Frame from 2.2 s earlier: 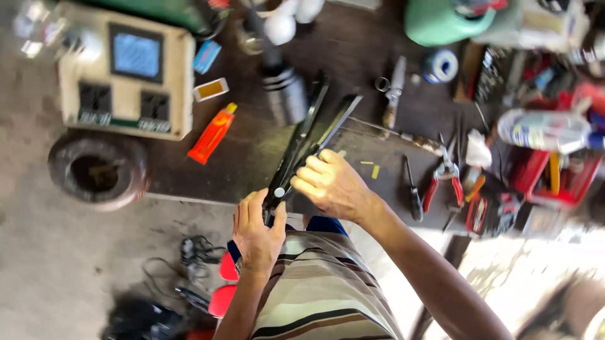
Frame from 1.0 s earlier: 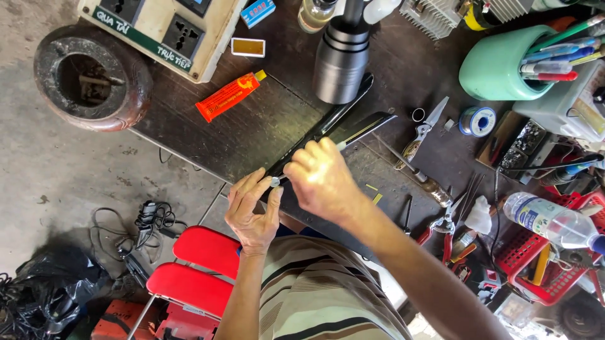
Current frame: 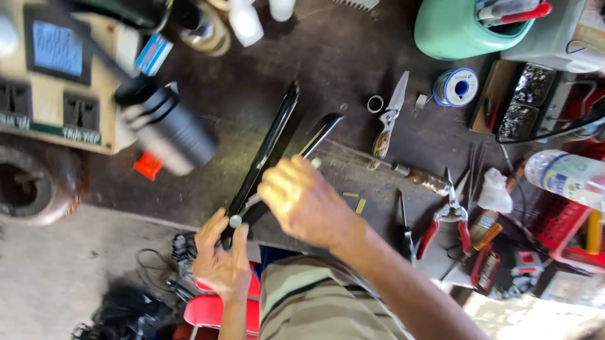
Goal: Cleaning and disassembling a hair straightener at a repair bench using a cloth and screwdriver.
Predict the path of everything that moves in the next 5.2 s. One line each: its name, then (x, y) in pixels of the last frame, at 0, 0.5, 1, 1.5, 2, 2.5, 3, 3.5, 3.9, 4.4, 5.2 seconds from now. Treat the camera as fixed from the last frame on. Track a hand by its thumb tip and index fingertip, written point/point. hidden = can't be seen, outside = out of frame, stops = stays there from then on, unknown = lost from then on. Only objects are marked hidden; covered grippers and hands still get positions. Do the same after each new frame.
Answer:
metal tweezers: (255, 199) (275, 198) hidden hidden hidden hidden (234, 219) (241, 217) (239, 219) (236, 220) (242, 217)
right hand: (263, 189)/(271, 198) (284, 202)/(284, 200) (253, 192)/(265, 211) (248, 199)/(259, 215) (251, 201)/(258, 216) (257, 204)/(258, 215) (239, 204)/(252, 215) (244, 216)/(255, 216) (238, 218)/(247, 219) (239, 219)/(246, 217) (252, 216)/(255, 210)

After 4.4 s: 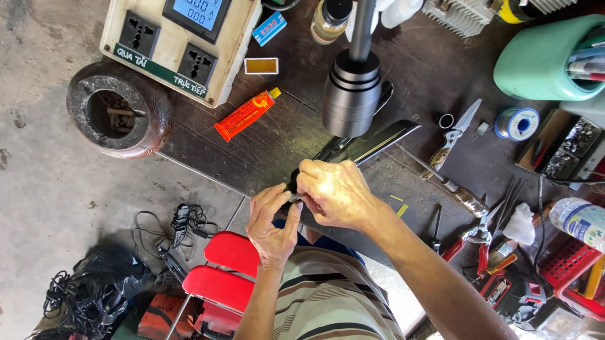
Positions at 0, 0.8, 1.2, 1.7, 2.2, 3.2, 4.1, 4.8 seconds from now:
right hand: (303, 196)/(312, 195) (313, 196)/(320, 191) (314, 191)/(323, 189) (303, 193)/(312, 196) (299, 194)/(312, 197) (298, 194)/(307, 192) (305, 187)/(311, 183) (302, 190)/(309, 189)

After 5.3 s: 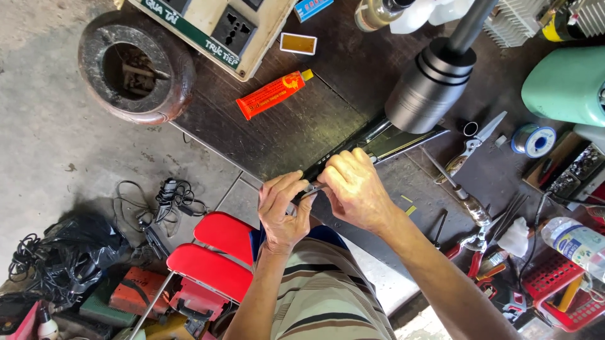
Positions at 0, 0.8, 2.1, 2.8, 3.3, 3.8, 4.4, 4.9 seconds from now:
black hair straightener: (360, 146) (359, 156) (374, 146) (380, 164) (377, 171) (386, 164) (388, 148) (384, 147)
metal tweezers: (319, 187) hidden hidden hidden (428, 230) stops
yellow-orange handled screwdriver: (485, 275) (485, 275) (485, 275) (485, 275) (485, 275) (462, 283) (412, 300) (392, 260)
round silver hinge cap: (307, 187) (337, 100) (337, 100) (337, 100) (337, 100) (337, 100) (337, 100) hidden
left hand: (314, 190)/(308, 185) (290, 215)/(287, 211) (338, 180)/(326, 149) (375, 213)/(368, 192) (354, 239)/(370, 183) (365, 237)/(376, 177) (366, 219)/(371, 201) (366, 213)/(367, 203)
right hand: (316, 182)/(325, 183) (376, 216)/(390, 198) (341, 94)/(356, 68) (429, 242)/(452, 241) (500, 289)/(502, 285) (497, 269)/(496, 277) (412, 305)/(410, 304) (380, 260)/(401, 275)

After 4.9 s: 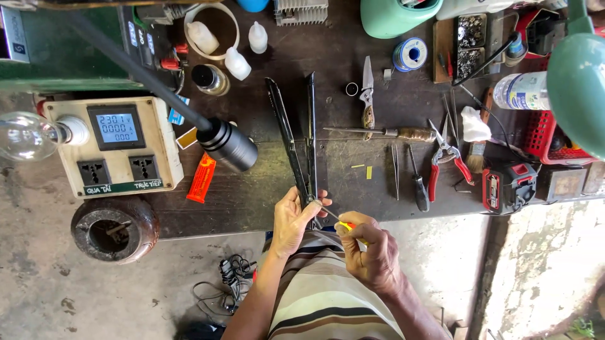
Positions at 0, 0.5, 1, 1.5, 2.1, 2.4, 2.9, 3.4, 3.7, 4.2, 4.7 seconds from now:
left hand: (320, 202)/(319, 192) (320, 200)/(318, 194) (324, 203)/(320, 192) (322, 201)/(320, 190) (323, 202)/(319, 190) (324, 202)/(319, 191) (326, 204)/(318, 188) (324, 202)/(319, 190) (325, 203)/(320, 190) (321, 204)/(308, 186) (317, 214)/(295, 186)
right hand: (341, 230)/(356, 232) (340, 234)/(357, 237) (350, 216)/(344, 224) (337, 224)/(339, 225) (336, 232)/(349, 223) (344, 223)/(345, 223) (337, 223)/(345, 221) (336, 228)/(342, 227) (328, 236)/(343, 228) (343, 227)/(341, 227) (328, 241)/(337, 232)

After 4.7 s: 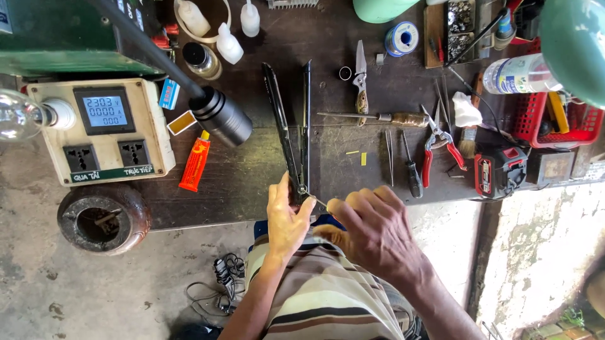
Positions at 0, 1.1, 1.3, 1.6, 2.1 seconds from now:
black hair straightener: (296, 134) (308, 154) (305, 154) (314, 172) (308, 157)
yellow-orange handled screwdriver: (329, 209) hidden hidden (334, 251) (336, 240)
left hand: (312, 201)/(289, 173) (305, 212)/(299, 216) (288, 210)/(286, 215) (304, 208)/(304, 220) (288, 202)/(288, 206)
right hand: (323, 221)/(332, 212) (324, 237)/(324, 247) (324, 243)/(327, 252) (317, 269)/(343, 243) (324, 250)/(333, 244)

